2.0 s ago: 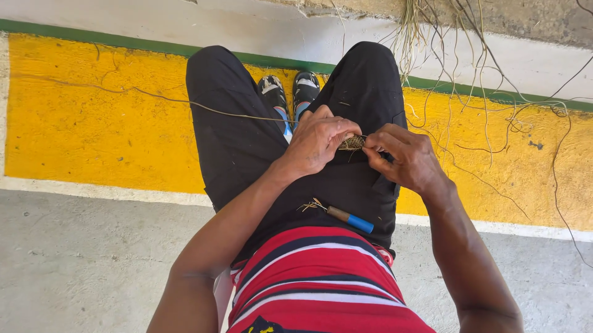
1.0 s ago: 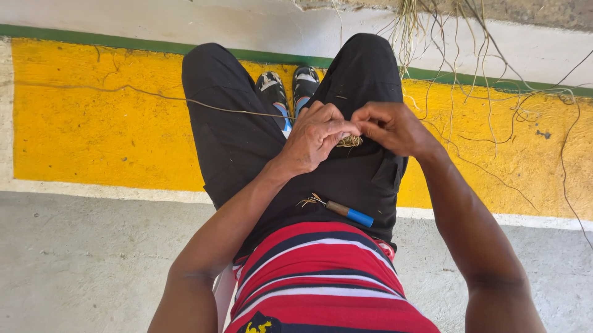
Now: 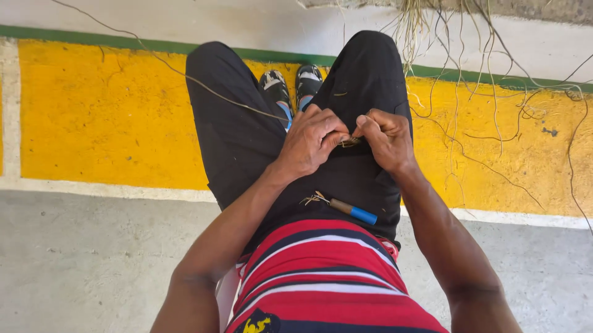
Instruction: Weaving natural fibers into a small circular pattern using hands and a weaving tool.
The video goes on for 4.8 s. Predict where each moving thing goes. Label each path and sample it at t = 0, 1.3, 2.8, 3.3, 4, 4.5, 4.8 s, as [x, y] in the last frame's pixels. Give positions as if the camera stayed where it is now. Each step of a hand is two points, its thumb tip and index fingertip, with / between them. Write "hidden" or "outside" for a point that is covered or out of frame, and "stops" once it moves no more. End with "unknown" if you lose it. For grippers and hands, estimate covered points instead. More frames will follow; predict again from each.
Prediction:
left hand: [348, 139]/[344, 134] [340, 137]/[357, 128] [344, 139]/[342, 134] [340, 137]/[352, 130] [345, 136]/[355, 126] [344, 141]/[358, 135] [343, 143]/[354, 139]
right hand: [361, 118]/[359, 134] [352, 143]/[360, 140] [357, 123]/[357, 129] [368, 140]/[356, 137] [359, 139]/[364, 136] [369, 129]/[357, 121] [358, 136]/[350, 129]

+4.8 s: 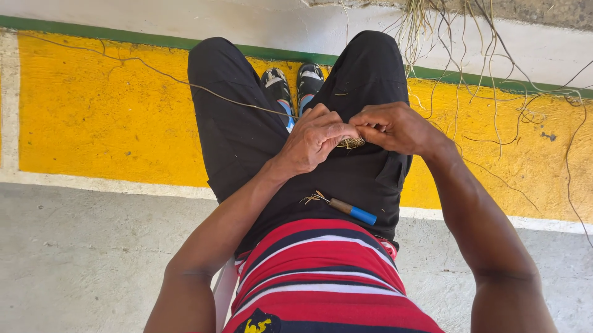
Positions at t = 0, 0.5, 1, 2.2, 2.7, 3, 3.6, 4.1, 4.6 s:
small round woven fiber disc with trailing strand: [351, 142] [350, 144] [351, 148] [336, 139] [340, 140] [341, 139] [339, 137] [343, 134] [340, 130]
blue-handled awl: [352, 211] [352, 211] [352, 211] [352, 211] [352, 211] [352, 211] [352, 211] [345, 209] [358, 155]
left hand: [344, 138]/[355, 135] [345, 135]/[345, 132] [347, 142]/[345, 138] [335, 152]/[327, 128] [336, 139]/[337, 128] [335, 139]/[343, 127] [340, 137]/[342, 112] [340, 131]/[335, 125] [335, 129]/[331, 123]
right hand: [360, 132]/[352, 125] [358, 119]/[356, 115] [356, 139]/[354, 138] [347, 141]/[346, 132] [348, 140]/[346, 132] [346, 138]/[346, 131] [346, 138]/[346, 130] [342, 218]/[341, 201] [351, 156]/[355, 135]

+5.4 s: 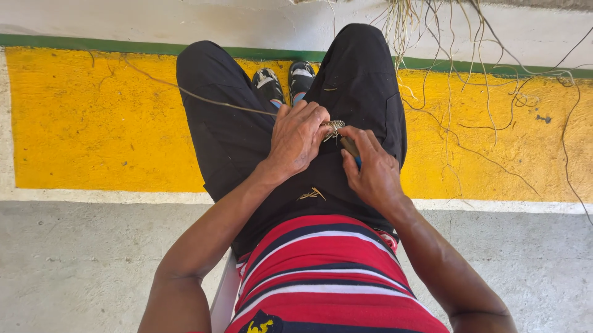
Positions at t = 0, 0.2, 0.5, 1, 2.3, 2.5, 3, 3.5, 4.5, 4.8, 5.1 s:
small round woven fiber disc with trailing strand: [333, 129] [333, 129] [331, 130] [335, 134] [311, 118] stops
blue-handled awl: [351, 151] [349, 149] [352, 148] [345, 197] stops
single pale fiber strand: hidden hidden hidden hidden hidden [341, 84] [323, 117] [336, 123] [314, 166] [313, 158] [307, 166]
left hand: [331, 128]/[326, 124] [331, 129]/[326, 124] [330, 128]/[327, 122] [333, 137]/[334, 128] [331, 119]/[331, 114] [329, 106]/[329, 92] [295, 84]/[303, 84] [277, 77]/[285, 82] [293, 84]/[300, 84] [289, 86]/[291, 88] [286, 79]/[293, 90]
right hand: [345, 153]/[344, 130] [344, 154]/[342, 129] [354, 156]/[344, 138] [348, 138]/[348, 122] [414, 22]/[413, 20] [361, 103]/[359, 97] [368, 155]/[365, 146] [434, 188]/[434, 188] [383, 3]/[376, 2] outside outside

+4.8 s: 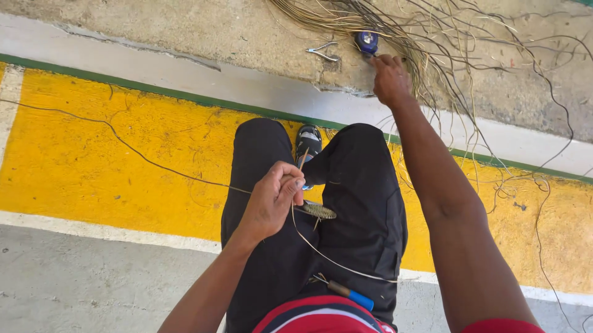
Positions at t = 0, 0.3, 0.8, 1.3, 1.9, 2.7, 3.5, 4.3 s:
single pale fiber strand: [315, 250] [309, 257] [303, 270] [316, 262] [307, 262] stops
small wooden-handled knife: [372, 58] [372, 66] [373, 66] [332, 168] [348, 172] [336, 175] [346, 168] [332, 192]
left hand: [300, 178]/[300, 178] [298, 171]/[302, 179] [296, 168]/[305, 168] [320, 163]/[326, 169] [328, 180]/[331, 188] [326, 183]/[330, 190] [326, 184]/[330, 190] [323, 182]/[321, 179]
right hand: [382, 76]/[371, 60] [380, 78]/[373, 71] [375, 78]/[377, 70] [338, 162]/[330, 149] [349, 164]/[350, 152] [345, 168]/[346, 152] [350, 162]/[352, 148] [333, 181]/[330, 175]

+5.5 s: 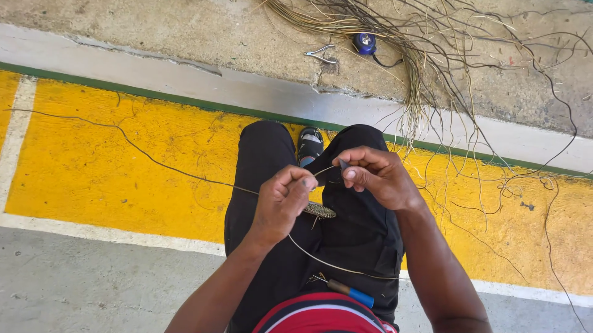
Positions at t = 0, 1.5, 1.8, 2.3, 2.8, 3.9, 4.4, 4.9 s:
small round woven fiber disc with trailing strand: [320, 210] [333, 198] [334, 207] [334, 208] [332, 209] [331, 206] [333, 208] [337, 203]
blue-handled awl: [349, 292] [349, 292] [349, 292] [349, 292] [349, 292] [349, 292] [341, 289] [356, 224]
single pale fiber strand: [302, 250] [535, 177] [385, 188] [384, 191] [385, 181] [387, 189] [362, 204] [383, 184]
small wooden-handled knife: [345, 166] [372, 71] [372, 71] hidden hidden hidden hidden hidden
left hand: [309, 180]/[314, 186] [320, 199]/[323, 191] [325, 199]/[325, 190] [325, 202]/[326, 193] [326, 203]/[327, 196] [324, 199]/[324, 195] [330, 198]/[326, 193] [332, 199]/[329, 193]
right hand: [348, 173]/[341, 161] [527, 186]/[517, 184] [352, 203]/[354, 200] [344, 202]/[344, 199] [340, 204]/[343, 199] [345, 206]/[349, 202] [349, 291]/[349, 287] [348, 221]/[354, 216]

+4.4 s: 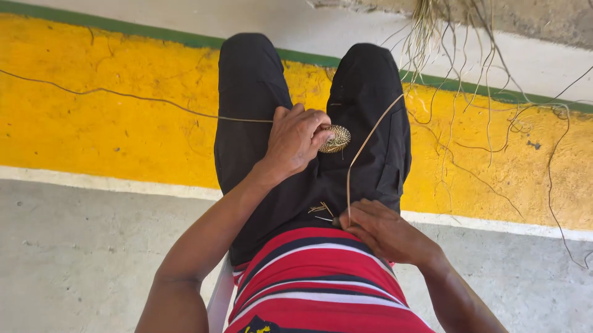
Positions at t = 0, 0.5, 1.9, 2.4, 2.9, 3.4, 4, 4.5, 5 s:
blue-handled awl: [341, 222] [358, 156] [350, 208] stops
single pale fiber strand: [368, 139] [392, 115] [390, 114] [390, 116] [388, 112] [389, 124] [389, 125] [390, 149] [402, 158]
left hand: [333, 133]/[328, 127] [335, 133]/[332, 127] [335, 141]/[333, 127] [335, 140]/[333, 126] [334, 139]/[332, 126] [336, 139]/[333, 125] [336, 140]/[333, 127] [333, 146]/[332, 135] [336, 139]/[333, 128]
right hand: [350, 227]/[350, 224] [352, 157]/[358, 151] [347, 142]/[351, 139] [345, 139]/[348, 135] [341, 135]/[345, 131] [342, 136]/[345, 132] [342, 136]/[345, 132] [343, 147]/[347, 140] [351, 146]/[356, 144]

